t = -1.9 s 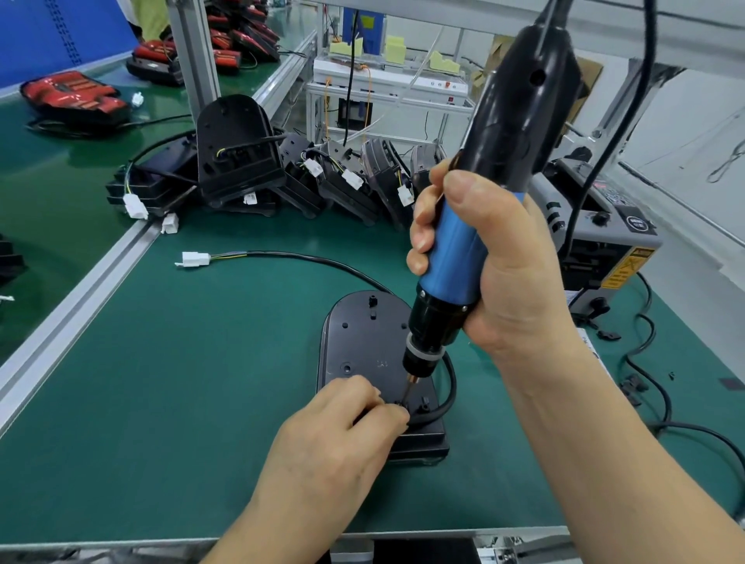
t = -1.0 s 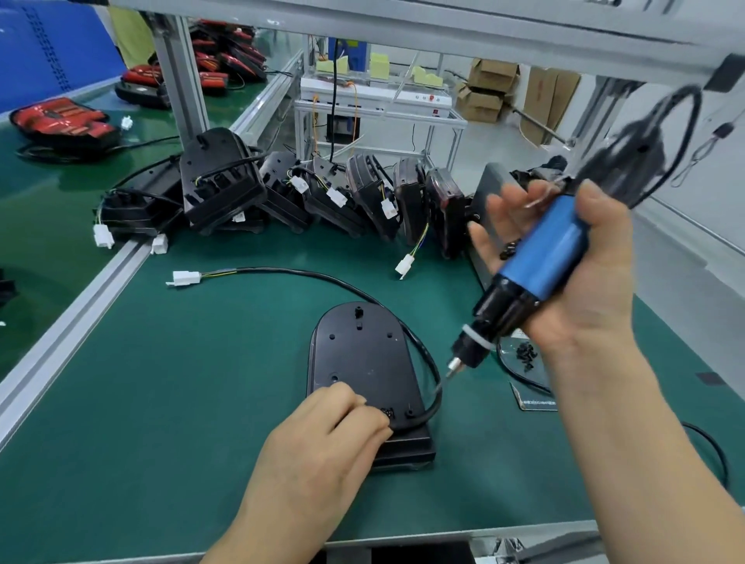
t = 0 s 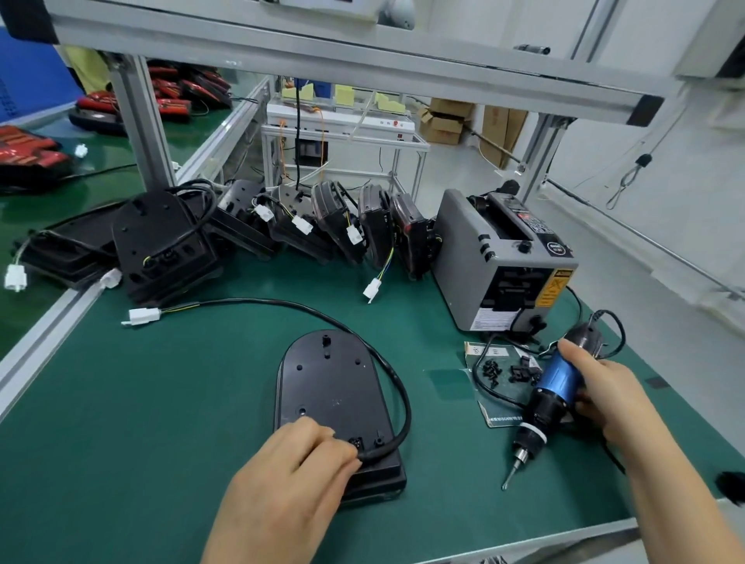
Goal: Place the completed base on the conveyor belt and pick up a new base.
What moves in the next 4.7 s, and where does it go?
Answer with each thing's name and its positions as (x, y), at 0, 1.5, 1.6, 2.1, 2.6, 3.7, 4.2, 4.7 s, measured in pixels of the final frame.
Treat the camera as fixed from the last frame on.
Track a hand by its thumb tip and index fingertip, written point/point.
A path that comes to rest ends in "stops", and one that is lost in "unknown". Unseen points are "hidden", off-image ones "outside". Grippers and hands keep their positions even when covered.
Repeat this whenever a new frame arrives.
small piece of black tape: hidden hidden hidden hidden (501, 304) (513, 298) (361, 368) (301, 407)
left hand: (354, 454)/(350, 459) (354, 454)/(351, 461) (355, 455)/(354, 463) (355, 458)/(354, 465) (361, 462)/(358, 470) (449, 362)/(462, 357) (280, 350)/(288, 350) (284, 436)/(285, 380)
right hand: (555, 340)/(564, 372) (521, 281)/(518, 293) (521, 281)/(518, 292) (521, 283)/(529, 289) (505, 303)/(503, 310) (515, 295)/(516, 311) (360, 366)/(371, 371) (297, 399)/(309, 404)

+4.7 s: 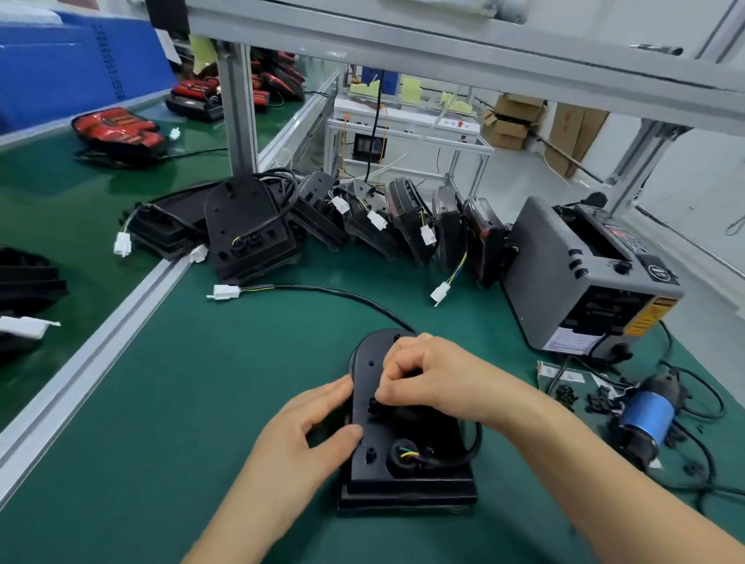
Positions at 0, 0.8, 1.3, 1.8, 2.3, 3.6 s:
left hand: (355, 430)/(361, 374) (359, 431)/(372, 397) (348, 450)/(366, 425) (329, 454)/(370, 412) (334, 379)/(381, 363) (375, 390)/(348, 418)
right hand: (372, 395)/(385, 402) (371, 393)/(383, 401) (370, 392)/(382, 399) (387, 379)/(387, 381) (456, 390)/(469, 377) (423, 404)/(432, 406)

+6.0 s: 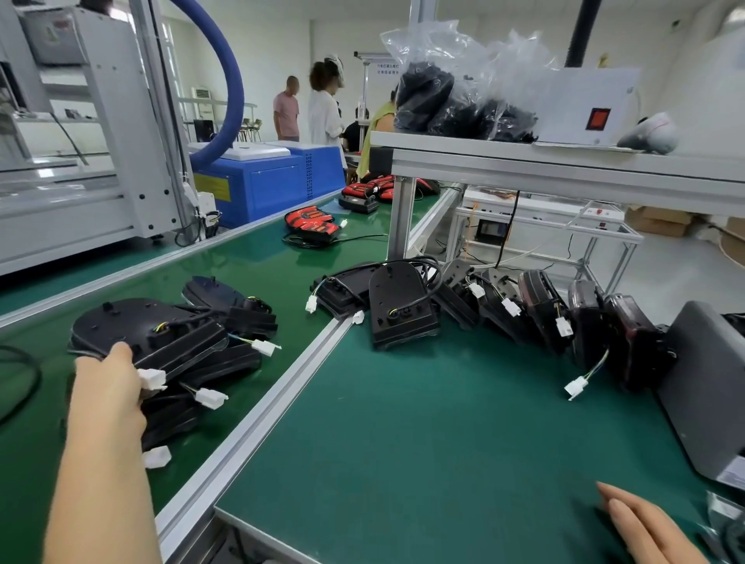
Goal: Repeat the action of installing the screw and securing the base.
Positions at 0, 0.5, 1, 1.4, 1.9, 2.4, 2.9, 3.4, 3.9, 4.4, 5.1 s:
black plastic base with cable: (402, 303) (402, 303) (402, 303) (409, 289) (487, 313) (494, 420) (544, 456) (551, 476) (550, 478) (572, 478) (568, 477)

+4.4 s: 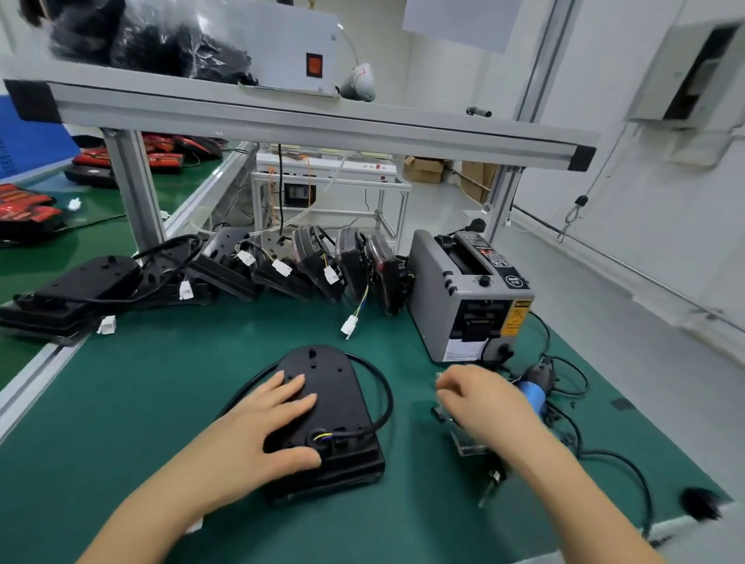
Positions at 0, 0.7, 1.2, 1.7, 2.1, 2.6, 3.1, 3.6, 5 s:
black plastic base with cable: (324, 419) (319, 420) (314, 422) (314, 422) (314, 422) (314, 422) (309, 424) (309, 424) (316, 425)
small black cable clamp: hidden hidden (355, 404) (341, 404) (349, 420) (351, 446) (338, 442) (331, 440) (338, 443)
left hand: (321, 459)/(327, 390) (322, 458)/(327, 387) (327, 415)/(333, 414) (337, 412)/(332, 408) (343, 413)/(336, 421) (317, 433)/(320, 429) (326, 441)/(324, 448) (327, 444)/(322, 452) (335, 428)/(325, 442)
right hand: (441, 384)/(433, 384) (441, 404)/(435, 401) (356, 413)/(354, 398) (342, 412)/(346, 400) (349, 425)/(341, 426) (352, 454)/(350, 465) (345, 450)/(351, 463) (336, 444)/(354, 447) (465, 405)/(464, 401)

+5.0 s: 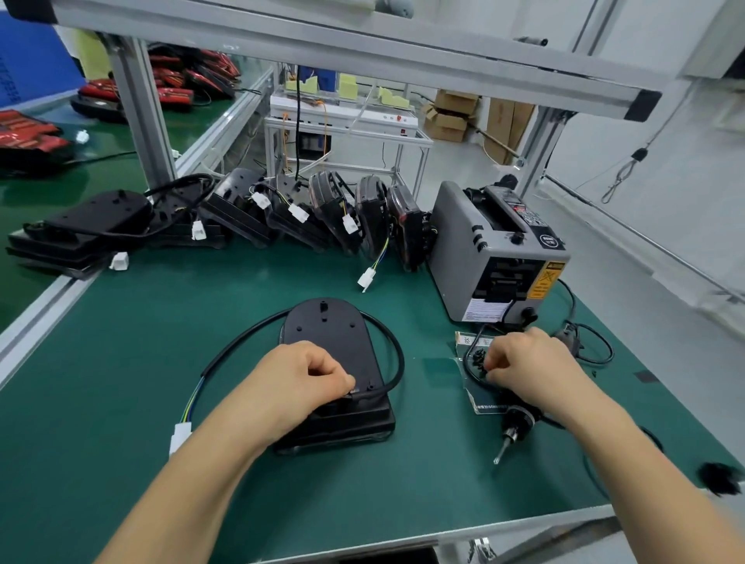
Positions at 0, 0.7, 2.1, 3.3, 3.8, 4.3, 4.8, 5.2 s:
left hand: (352, 377)/(341, 390) (352, 376)/(340, 391) (346, 378)/(343, 391) (333, 393)/(341, 379) (333, 395)/(341, 382) (343, 400)/(349, 380) (351, 404)/(346, 397) (322, 417)/(336, 412)
right hand: (484, 365)/(483, 362) (486, 360)/(485, 362) (347, 383)/(351, 385) (357, 387)/(364, 391) (341, 384)/(354, 384) (340, 387)/(357, 383) (344, 385)/(359, 384) (345, 385)/(357, 375)

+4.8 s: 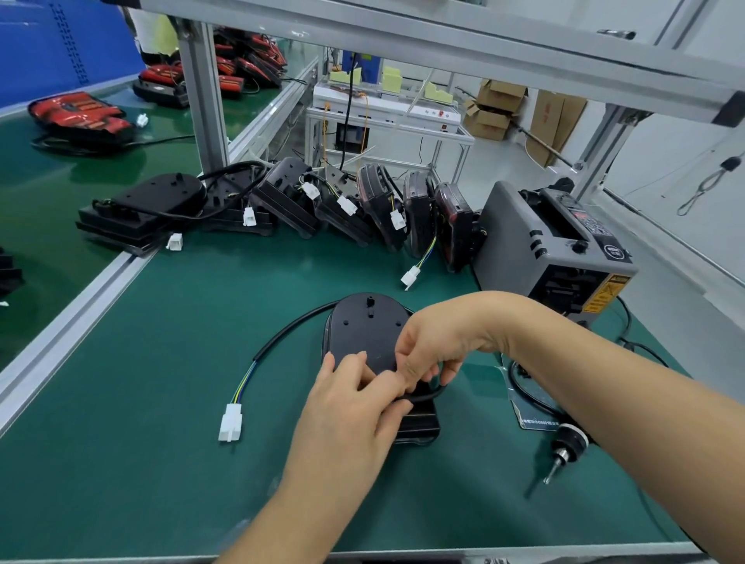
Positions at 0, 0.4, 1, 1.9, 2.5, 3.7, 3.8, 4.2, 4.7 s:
blue and black electric screwdriver: (575, 430) (575, 430) (575, 430) (599, 391) (603, 389) (501, 242) (490, 242) (475, 245) (465, 244)
left hand: (398, 405)/(394, 397) (367, 415)/(383, 411) (371, 409)/(391, 403) (372, 416)/(389, 411) (371, 418)/(389, 412) (373, 423)/(393, 412) (373, 425)/(393, 413) (374, 424)/(394, 411) (374, 420)/(393, 406)
right hand: (390, 384)/(406, 385) (391, 384)/(404, 376) (389, 382)/(405, 382) (594, 376)/(624, 392) (588, 369)/(597, 388) (505, 191)/(497, 193) (493, 189)/(492, 190) (471, 198)/(475, 193) (447, 199)/(458, 192)

